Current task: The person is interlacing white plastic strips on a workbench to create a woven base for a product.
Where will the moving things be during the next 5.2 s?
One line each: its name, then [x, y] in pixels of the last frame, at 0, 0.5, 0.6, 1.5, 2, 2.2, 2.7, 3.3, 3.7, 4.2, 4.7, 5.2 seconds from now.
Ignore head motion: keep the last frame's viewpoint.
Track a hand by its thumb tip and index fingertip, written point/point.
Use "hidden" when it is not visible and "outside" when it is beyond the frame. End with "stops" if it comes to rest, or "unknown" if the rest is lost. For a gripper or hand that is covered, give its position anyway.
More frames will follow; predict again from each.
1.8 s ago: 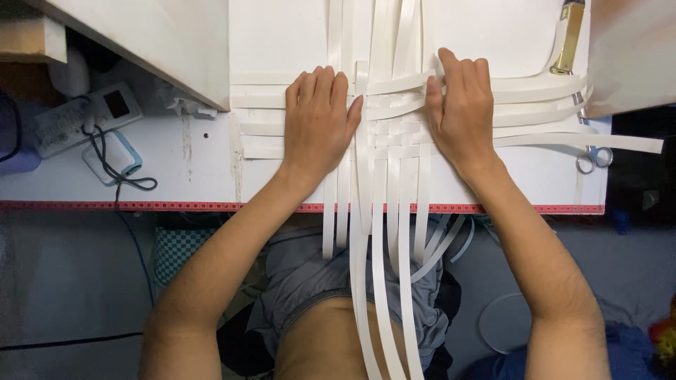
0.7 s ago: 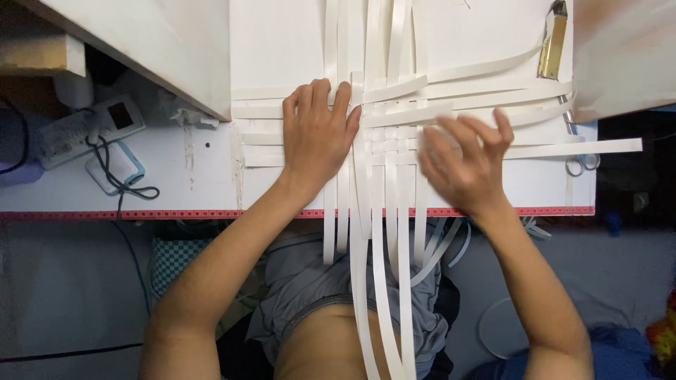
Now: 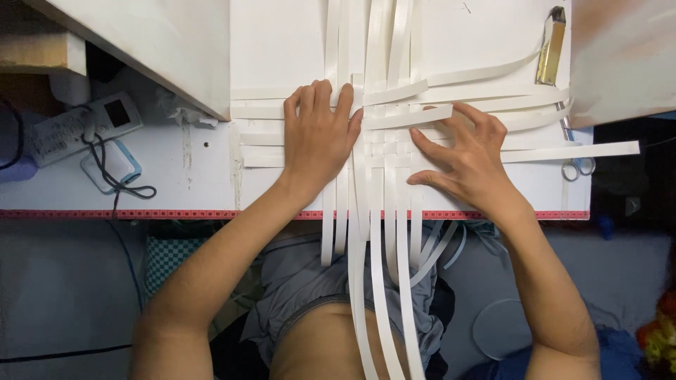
left hand: [359, 111]/[348, 92] [358, 111]/[349, 92] [358, 111]/[350, 89] [352, 110]/[349, 87] [352, 110]/[348, 85] [351, 110]/[348, 85] [350, 109]/[348, 84] [348, 109]/[346, 84] [355, 113]/[364, 89] stops
right hand: [406, 181]/[410, 140] [399, 186]/[399, 145] [397, 187]/[397, 144] [396, 189]/[425, 94] [395, 192]/[413, 94] [396, 191]/[408, 95] [393, 194]/[401, 90] [393, 194]/[400, 95] [391, 196]/[399, 94] [393, 193]/[394, 87] [392, 193]/[388, 88] [391, 193]/[387, 91]

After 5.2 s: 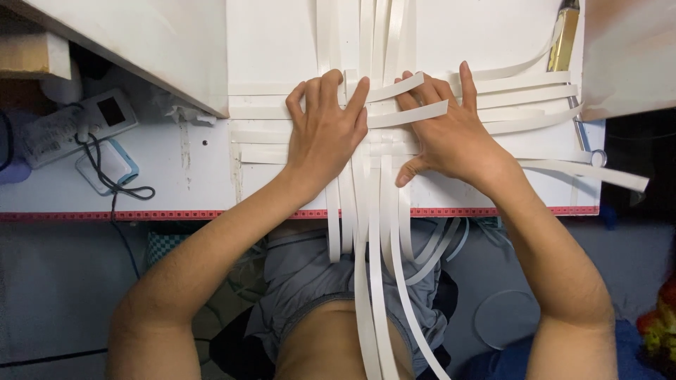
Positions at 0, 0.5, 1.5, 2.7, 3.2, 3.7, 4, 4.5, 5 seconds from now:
left hand: [358, 107]/[363, 81] [376, 123]/[384, 83] [395, 150]/[411, 108] [398, 160]/[422, 125] [392, 151]/[423, 120] [387, 150]/[421, 122] [331, 101]/[335, 87] [327, 108]/[315, 76] [322, 109]/[315, 87]
right hand: [395, 189]/[392, 84] [394, 187]/[393, 93] [393, 191]/[425, 62] [395, 177]/[420, 79] [394, 177]/[429, 72] [399, 160]/[414, 85] [396, 155]/[420, 80] [398, 153]/[424, 80] [398, 154]/[412, 87]

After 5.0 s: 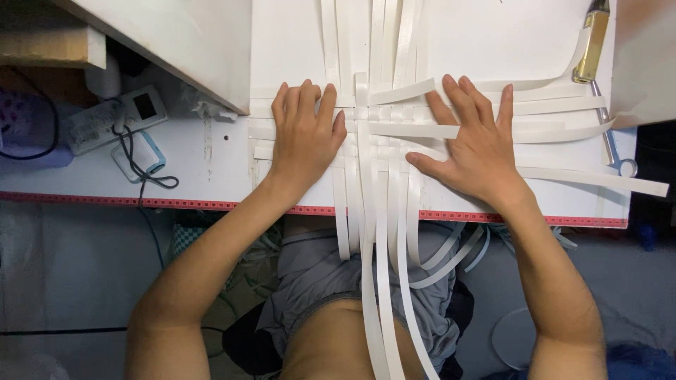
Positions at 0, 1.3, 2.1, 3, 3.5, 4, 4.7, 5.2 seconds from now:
left hand: [337, 111]/[331, 90] [328, 116]/[342, 92] [344, 154]/[350, 131] [339, 151]/[354, 140] [333, 147]/[332, 134] [335, 157]/[335, 147] stops

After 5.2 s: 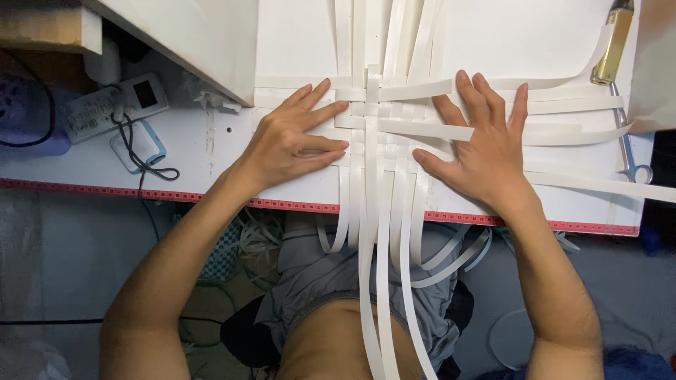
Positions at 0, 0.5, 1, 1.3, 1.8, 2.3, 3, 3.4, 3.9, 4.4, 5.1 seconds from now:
left hand: [343, 150]/[346, 147] [342, 129]/[341, 85] [342, 128]/[334, 107] [339, 127]/[344, 107] [335, 128]/[351, 103] [338, 129]/[352, 105] [338, 126]/[350, 88] [344, 129]/[350, 86] [345, 130]/[352, 90] [339, 122]/[350, 90] [338, 121]/[351, 89]
right hand: [414, 153]/[434, 97] [415, 153]/[434, 92] [415, 155]/[433, 92] [415, 153]/[433, 93] [415, 154]/[434, 92] [412, 154]/[427, 89] [420, 135]/[428, 94] [422, 135]/[432, 92] [415, 141]/[434, 90] [440, 111]/[434, 80] [449, 110]/[447, 72]

